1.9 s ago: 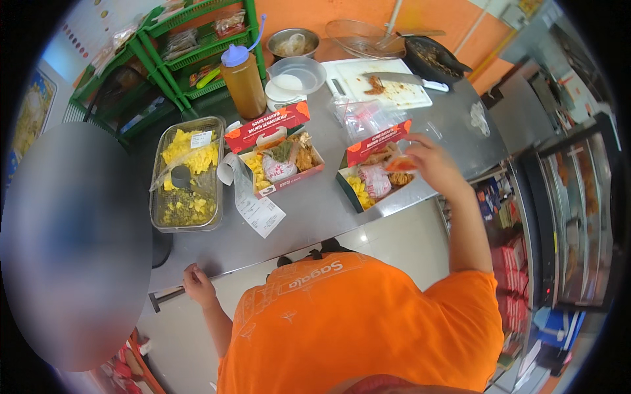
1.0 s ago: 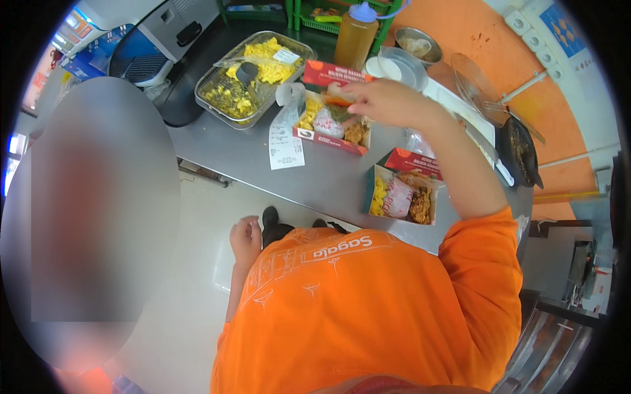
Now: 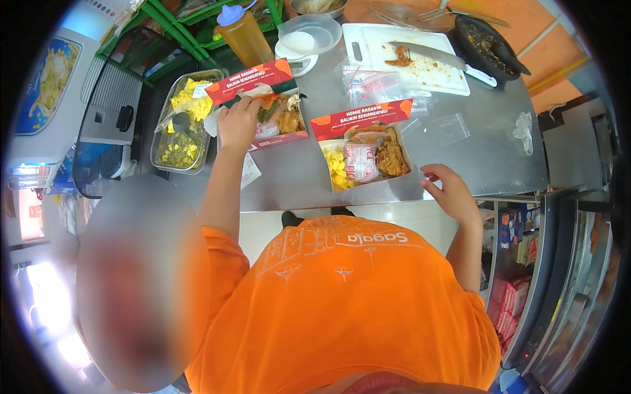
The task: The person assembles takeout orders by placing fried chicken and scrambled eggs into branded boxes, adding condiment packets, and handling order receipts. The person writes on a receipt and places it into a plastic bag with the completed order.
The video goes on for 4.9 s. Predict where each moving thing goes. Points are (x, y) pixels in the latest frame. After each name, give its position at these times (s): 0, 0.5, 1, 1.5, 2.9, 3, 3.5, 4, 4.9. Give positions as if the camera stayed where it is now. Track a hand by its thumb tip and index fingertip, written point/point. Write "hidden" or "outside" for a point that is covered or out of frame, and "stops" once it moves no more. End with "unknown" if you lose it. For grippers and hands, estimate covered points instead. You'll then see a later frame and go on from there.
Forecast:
open red meal box with fried chicken, rice and egg: (364, 151) (366, 152) (347, 193) (240, 211) (151, 303) (150, 303) (146, 277) (152, 251) (156, 232)
long white order receipt: (249, 170) (249, 170) (249, 170) (249, 170) (246, 153) (245, 156) (330, 111) (299, 112) (321, 124)
left hand: (253, 113)/(256, 103) (330, 177)/(321, 161) (306, 218)/(302, 206) (232, 255)/(237, 232) (158, 335)/(158, 318) (159, 334)/(158, 317) (150, 313)/(150, 295) (151, 292)/(154, 272) (153, 274)/(156, 254)
right hand: (424, 182)/(425, 170) (409, 155)/(405, 150) (385, 216)/(385, 193) (284, 200)/(278, 181) (207, 121)/(209, 114) (206, 128)/(207, 124) (267, 100)/(261, 85) (273, 100)/(264, 95) (287, 115)/(289, 110)

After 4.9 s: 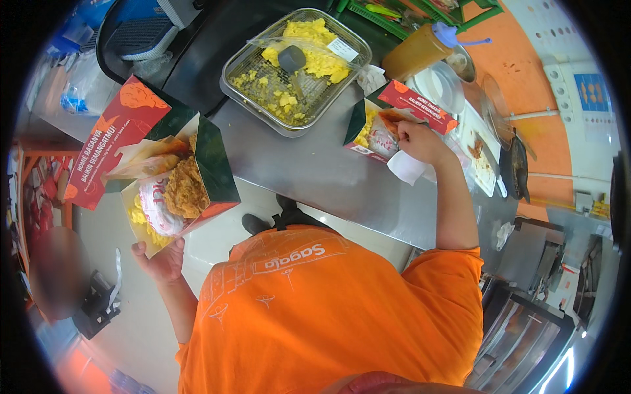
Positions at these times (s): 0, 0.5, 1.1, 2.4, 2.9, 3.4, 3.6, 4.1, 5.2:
open red meal box with fried chicken, rice and egg: (166, 177) (167, 180) (151, 199) (107, 191) (69, 116) (83, 80) (83, 72) (92, 66) (85, 64)
long white order receipt: (412, 165) (409, 167) (401, 162) (163, 93) (99, 34) (87, 24) (81, 23) (76, 36) (82, 35)
left hand: (141, 242)/(149, 207) (143, 247)/(149, 214) (130, 268)/(134, 219) (113, 230)/(111, 212) (63, 150)/(70, 140) (70, 100)/(77, 94) (69, 94)/(76, 89) (77, 79)/(83, 76) (69, 78)/(70, 75)
right hand: (402, 143)/(405, 141) (402, 140)/(403, 138) (394, 127)/(387, 107) (175, 37)/(138, 54) unknown

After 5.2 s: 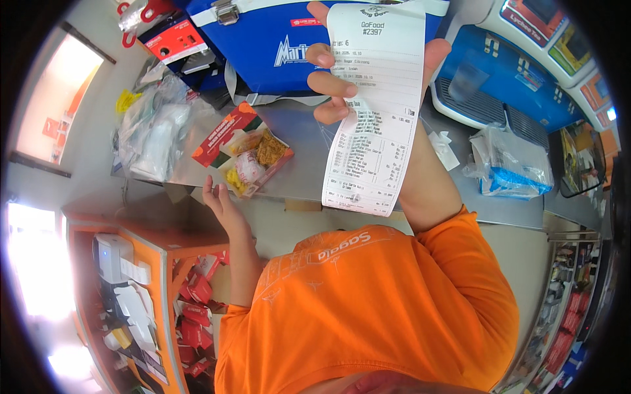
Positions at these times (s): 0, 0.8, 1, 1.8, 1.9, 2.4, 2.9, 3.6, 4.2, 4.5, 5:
long white order receipt: (376, 113) (313, 145) (311, 146) (213, 236) (215, 243) (209, 245) (215, 240) (213, 240) (280, 180) (444, 184) (514, 206)
clear packet of orange chili sauce: hidden hidden hidden (243, 140) (243, 140) (244, 136) (245, 135) (235, 134) (397, 69) (576, 191) (570, 254)
left hand: (219, 186)/(210, 178) (293, 176)/(275, 149) (294, 178)/(275, 151) (215, 253)/(209, 242) (217, 259)/(211, 248) (210, 260)/(206, 251) (214, 254)/(211, 246) (213, 254)/(209, 244) (269, 200)/(271, 181) (429, 196)/(436, 178) (508, 209)/(511, 191)
right hand: (452, 47)/(322, 11) (360, 65)/(241, 81) (349, 66)/(254, 84) (263, 142)/(260, 139) (257, 148)/(253, 147) (253, 132)/(252, 133) (263, 129)/(252, 127) (250, 116)/(244, 119) (428, 60)/(413, 55) (575, 195)/(571, 184) (572, 254)/(571, 248)

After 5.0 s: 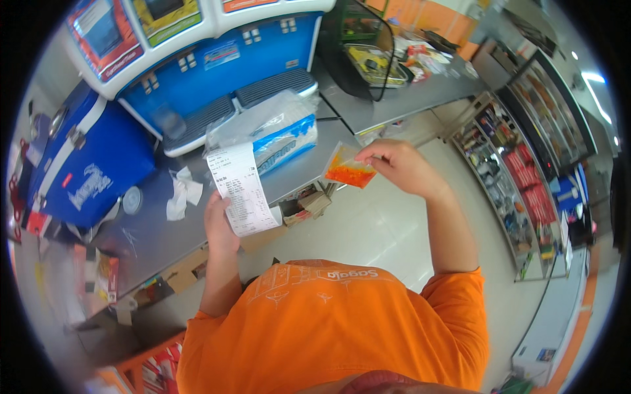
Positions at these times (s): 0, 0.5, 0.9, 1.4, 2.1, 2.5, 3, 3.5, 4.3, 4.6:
long white order receipt: (242, 189) (160, 264) (138, 357) outside outside outside outside (109, 387) (86, 287) (149, 238)
clear packet of orange chili sauce: (350, 167) (164, 226) (85, 270) (90, 279) hidden hidden hidden hidden hidden hidden
strip of printed white labels: (112, 390) (112, 390) (112, 390) (112, 390) (112, 390) (114, 390) (125, 381) stops
left hand: (225, 201)/(229, 180) (157, 283)/(151, 273) (145, 369)/(137, 364) outside outside outside outside (108, 393)/(103, 387) (79, 301)/(73, 288) (132, 258)/(110, 248)
right hand: (369, 161)/(359, 157) (179, 209)/(173, 211) (93, 259)/(87, 260) (101, 279)/(100, 276) (133, 378)/(129, 385) (122, 387)/(112, 383) (140, 375)/(133, 375) (114, 386)/(98, 375) (111, 298)/(97, 285) (156, 255)/(149, 239)

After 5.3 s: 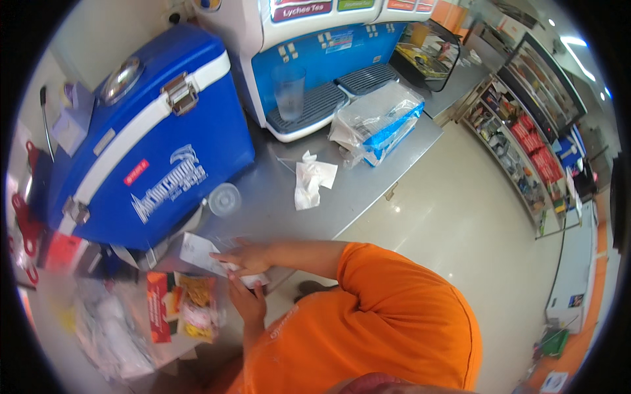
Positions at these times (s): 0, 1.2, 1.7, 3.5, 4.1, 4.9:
long white order receipt: (222, 261) (220, 267) (220, 267) (240, 247) stops
black pen: hidden (411, 107) (405, 110) (239, 219) (245, 232) (239, 222)
left hand: (258, 282)/(231, 270) (232, 281)/(225, 298) (330, 286)/(324, 289) (274, 254)/(253, 250) stops
right hand: (233, 278)/(214, 253) (444, 134)/(443, 129) (411, 113)/(407, 110) (228, 232)/(227, 234) (231, 244)/(237, 245) (225, 233)/(232, 237)

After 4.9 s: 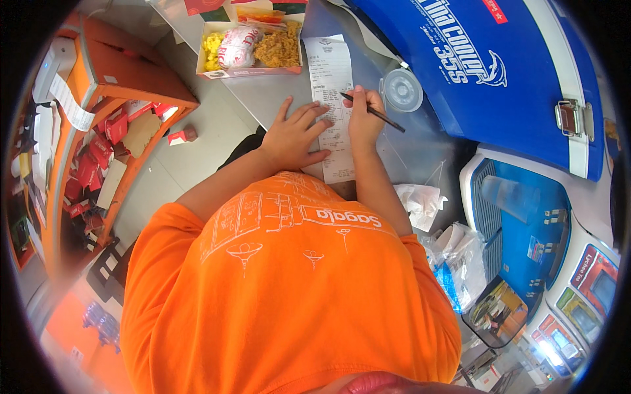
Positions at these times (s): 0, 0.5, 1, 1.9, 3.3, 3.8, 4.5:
black pen: (373, 111) (364, 115) (374, 116) (367, 115) (365, 127) stops
right hand: (354, 88)/(348, 98) (345, 93)/(343, 104) (358, 92)/(351, 101) (352, 93)/(348, 106) (347, 105)/(347, 117) (351, 104)/(348, 116) (351, 105)/(354, 119)

